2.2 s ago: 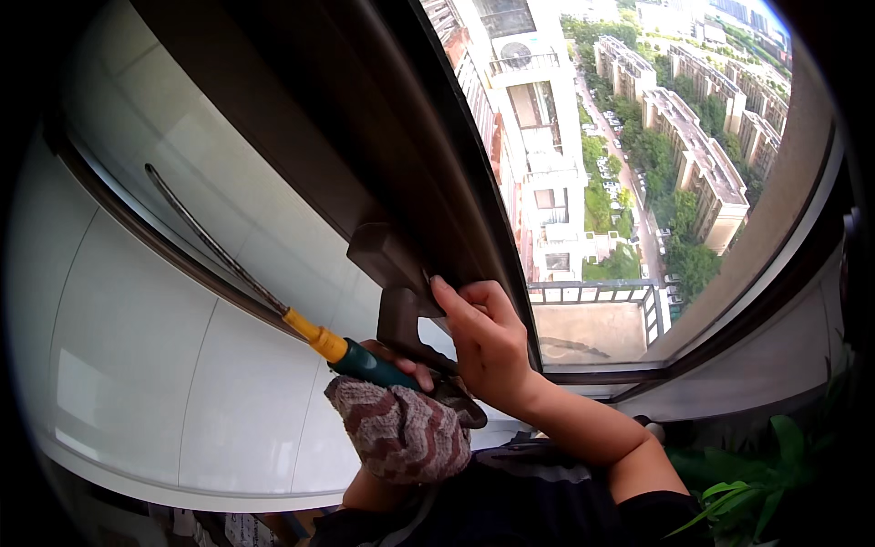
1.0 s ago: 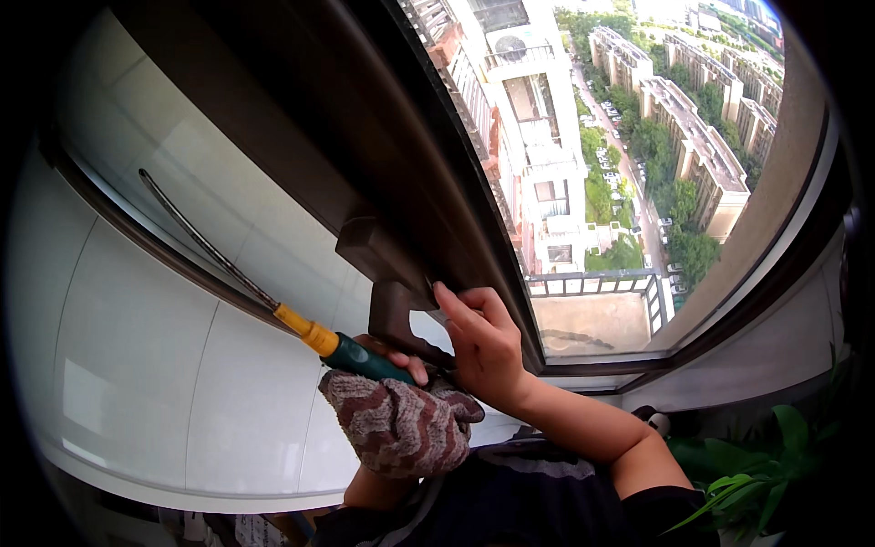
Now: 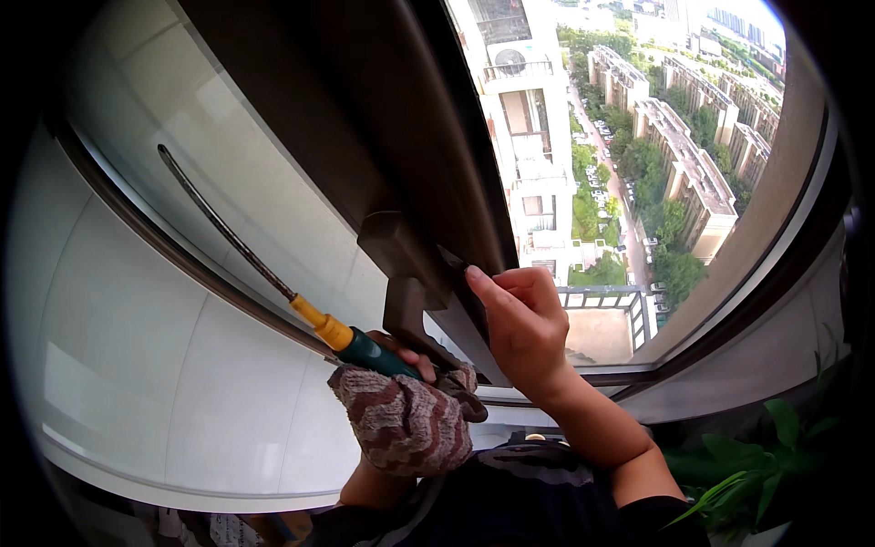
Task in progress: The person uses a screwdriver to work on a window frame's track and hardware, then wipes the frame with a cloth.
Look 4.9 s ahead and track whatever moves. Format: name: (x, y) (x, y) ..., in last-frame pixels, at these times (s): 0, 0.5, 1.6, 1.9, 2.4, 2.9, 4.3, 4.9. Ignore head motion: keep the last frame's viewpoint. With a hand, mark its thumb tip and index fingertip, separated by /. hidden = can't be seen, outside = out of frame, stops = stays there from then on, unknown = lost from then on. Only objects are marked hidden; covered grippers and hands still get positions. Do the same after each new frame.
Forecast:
long screwdriver with green and yellow handle: (314, 316) (313, 315) (302, 318) (300, 320) (344, 313) (375, 294) (383, 283) (352, 141)
brown zigzag-patterned cloth: (407, 420) (404, 416) (401, 420) (398, 422) (420, 413) (433, 401) (436, 395) (406, 284)
small black utility knife: (465, 268) (502, 255) (491, 284) (495, 269) (443, 335) (429, 260) (434, 253) (540, 257)
left hand: (355, 369)/(392, 346) (348, 361)/(378, 338) (352, 376)/(370, 334) (348, 379)/(374, 343) (355, 346)/(387, 343) (402, 345)/(413, 326) (406, 339)/(418, 318) (373, 233)/(342, 211)
right hand: (493, 296)/(475, 274) (502, 273)/(483, 245) (510, 306)/(500, 288) (508, 295)/(502, 275) (478, 335)/(454, 323) (490, 286)/(438, 273) (492, 272)/(436, 262) (552, 277)/(541, 248)

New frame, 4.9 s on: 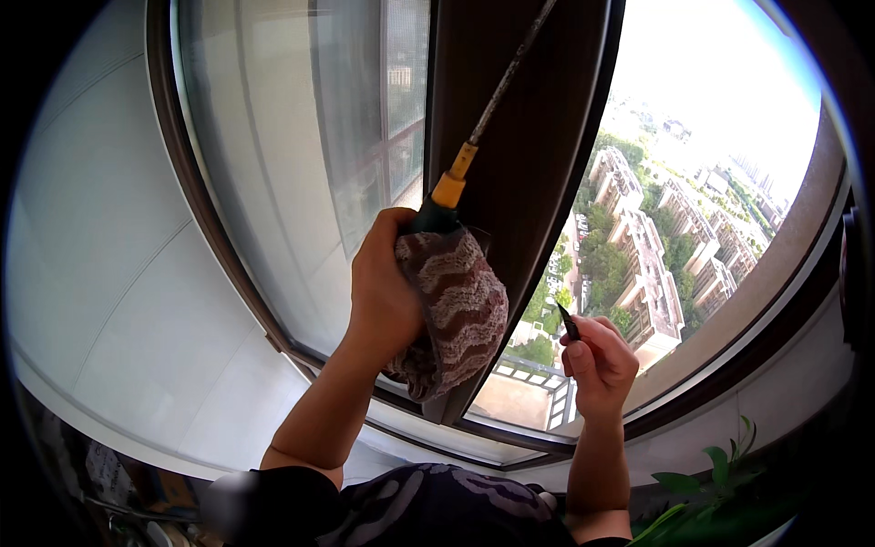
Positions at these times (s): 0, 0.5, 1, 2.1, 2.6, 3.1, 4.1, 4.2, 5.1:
long screwdriver with green and yellow handle: (461, 167) (425, 173) (377, 278) (362, 284) (369, 287) (373, 287) stops
brown zigzag-patterned cloth: (451, 308) (440, 319) (428, 381) (413, 393) (420, 397) stops
small black utility knife: (569, 324) (568, 337) (546, 343) (517, 355) (528, 354) (529, 352) (519, 357) (533, 349) (516, 332)
left hand: (442, 253)/(416, 220) (425, 269)/(426, 232) (412, 330)/(409, 319) (403, 345)/(417, 333) (408, 342)/(422, 335) stops
right hand: (573, 341)/(572, 318) (570, 358)/(567, 334) (549, 362)/(548, 341) (512, 371)/(493, 344) (524, 373)/(504, 346) (539, 376)/(508, 342) (531, 374)/(504, 347) (534, 372)/(507, 344) (560, 356)/(523, 330)

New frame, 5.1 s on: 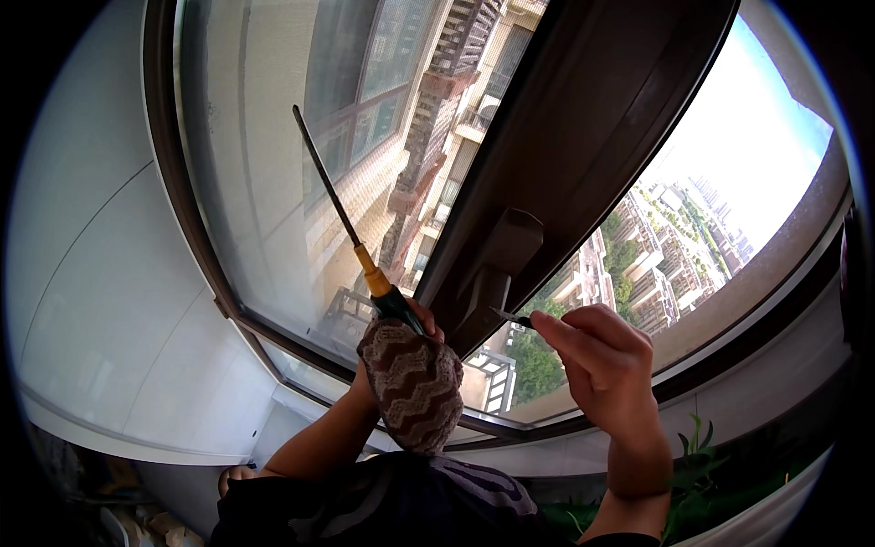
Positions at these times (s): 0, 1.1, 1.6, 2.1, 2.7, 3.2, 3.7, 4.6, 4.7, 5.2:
long screwdriver with green and yellow handle: (368, 264) (359, 176) (335, 195) (268, 258) (449, 303) (557, 289) (583, 322) stops
brown zigzag-patterned cloth: (413, 386) (450, 305) (430, 312) (417, 363) (508, 394) (547, 363) (561, 366) stops
small black utility knife: (526, 321) (511, 345) (478, 317) (478, 370) hidden hidden hidden hidden hidden hidden
left hand: (397, 324)/(414, 318) (458, 279)/(431, 243) (423, 276)/(402, 250) (364, 313)/(354, 280) (496, 333)/(489, 315) (551, 330)/(542, 296) (555, 336)/(563, 309) stops
right hand: (562, 347)/(540, 321) (479, 327)/(505, 281) (467, 314)/(476, 280) (461, 385)/(473, 355) (673, 378)/(691, 372) stops

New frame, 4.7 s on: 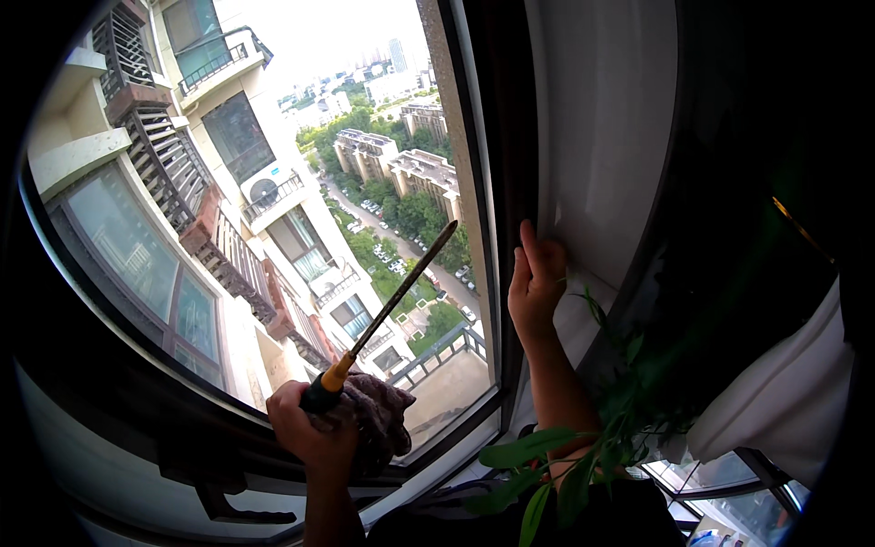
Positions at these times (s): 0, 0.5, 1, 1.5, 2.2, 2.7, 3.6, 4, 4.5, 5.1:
long screwdriver with green and yellow handle: (343, 364) (343, 364) (279, 365) (318, 394) (314, 425) (314, 423) (334, 426) (337, 407) (348, 428) (361, 422)
brown zigzag-patterned cloth: (372, 416) (372, 417) (350, 410) (421, 411) (499, 220) (512, 307) (502, 236) (510, 301) (535, 247) (518, 241)
small black utility knife: hidden hidden hidden (480, 370) hidden hidden (502, 172) hidden hidden hidden
left hand: (332, 405)/(305, 388) (332, 403)/(304, 387) (332, 393)/(301, 380) (392, 449)/(376, 405) (382, 431)/(372, 424) (376, 440)/(368, 435) (393, 441)/(385, 441) (398, 428)/(389, 426) (409, 447)/(401, 445) (409, 440)/(404, 438)
right hand: (520, 249)/(524, 224) (520, 246)/(522, 220) (363, 442)/(368, 387) (420, 391)/(443, 367) (484, 203)/(508, 167) (505, 287)/(513, 281) (511, 183)/(514, 165) (507, 262)/(514, 251) (554, 207)/(580, 189) (503, 204)/(507, 185)

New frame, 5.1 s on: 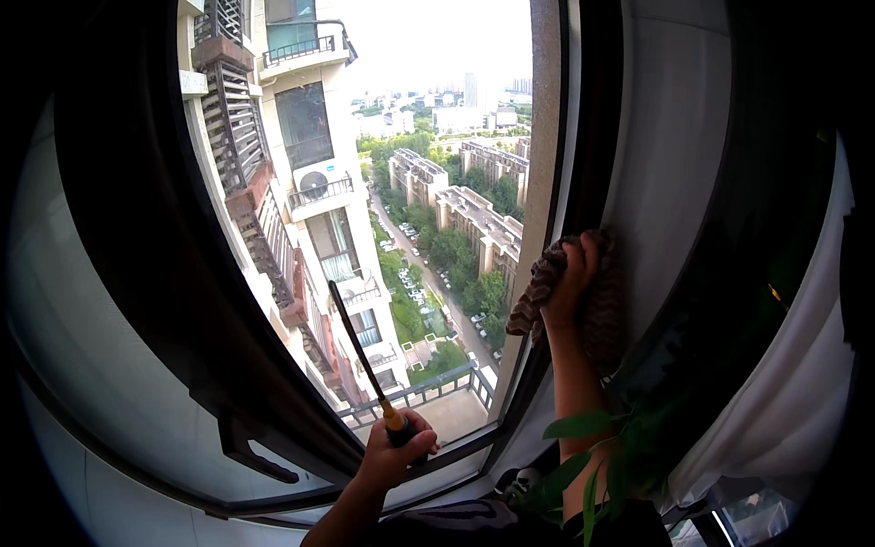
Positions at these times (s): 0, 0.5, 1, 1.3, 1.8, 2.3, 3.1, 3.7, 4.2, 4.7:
long screwdriver with green and yellow handle: (388, 410) (373, 414) (286, 459) (284, 470) (232, 492) (205, 520) (308, 430) (304, 440) (183, 515) (202, 514)
brown zigzag-patterned cloth: (561, 290) (553, 210) (420, 243) (537, 129) (261, 178) (301, 336) (344, 386) (380, 397) (517, 308) (518, 396)
small black utility knife: hidden (560, 122) (307, 261) (528, 14) (165, 89) (226, 293) (376, 339) (455, 385) hidden hidden
left hand: (429, 436)/(423, 434) (420, 440)/(414, 433) (360, 493)/(362, 474) (351, 500)/(350, 486) (298, 517)/(298, 497) (273, 540)/(273, 525) (368, 434)/(341, 407) (375, 443)/(359, 408) (260, 525)/(263, 513) (271, 533)/(273, 522)
right hand: (556, 256)/(563, 241) (550, 144)/(556, 113) (371, 235)/(320, 190) (524, 36)/(544, 7) (180, 146)/(197, 43) (242, 316)/(238, 267) (330, 372)/(318, 349) (411, 394)/(417, 366) (523, 289)/(551, 273) (549, 377)/(536, 374)

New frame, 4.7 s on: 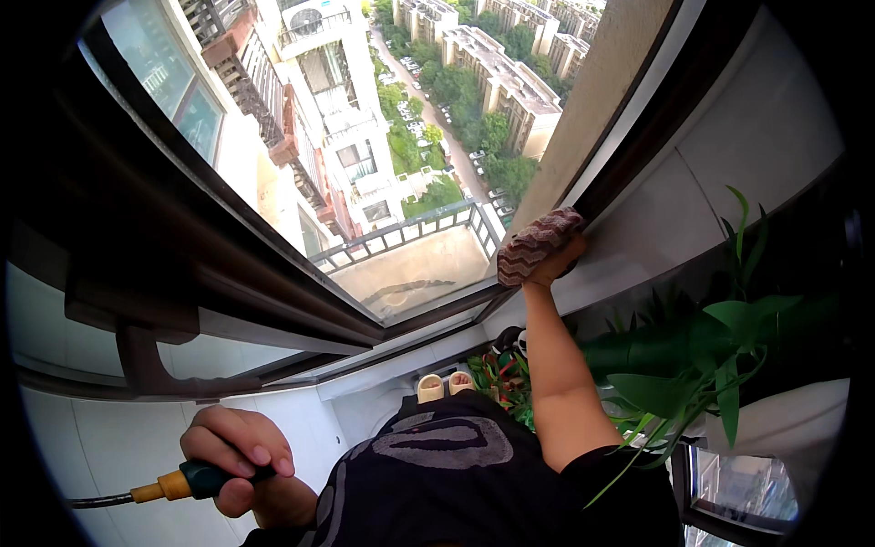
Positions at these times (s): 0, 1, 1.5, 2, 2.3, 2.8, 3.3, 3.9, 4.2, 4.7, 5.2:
long screwdriver with green and yellow handle: (150, 491) (337, 365) (394, 328) (352, 353) (347, 351) (345, 346) (340, 341) (343, 344) (346, 343) (381, 352) (420, 355)
brown zigzag-patterned cloth: (539, 246) (522, 266) (445, 331) (419, 332) (411, 330) (402, 328) (399, 328) (409, 329) (410, 332) (434, 340) (460, 341)
small black utility knife: hidden hidden (524, 288) (564, 226) (554, 228) (509, 258) (512, 260) (517, 266) (515, 266) (637, 255) hidden
leafy green bamboo branch: (704, 376) (704, 376) (704, 376) (704, 376) (704, 376) (704, 376) (704, 376) (704, 376) (704, 376) (688, 380) (734, 394)
left hand: (237, 492)/(238, 467) (409, 400)/(402, 391) (443, 354)/(428, 357) (408, 377)/(390, 372) (403, 375)/(386, 367) (393, 366)/(393, 341) (390, 370)/(374, 362) (398, 368)/(383, 363) (400, 368)/(383, 364) (429, 380)/(412, 370) (453, 382)/(438, 374)
right hand: (578, 231)/(564, 225) (529, 270)/(541, 259) (508, 297)/(501, 279) (554, 228)/(571, 217) (544, 231)/(566, 214) (545, 227)/(562, 214) (550, 225)/(566, 212) (553, 230)/(568, 217) (551, 230)/(566, 215) (617, 259)/(640, 235) (689, 306)/(714, 287)

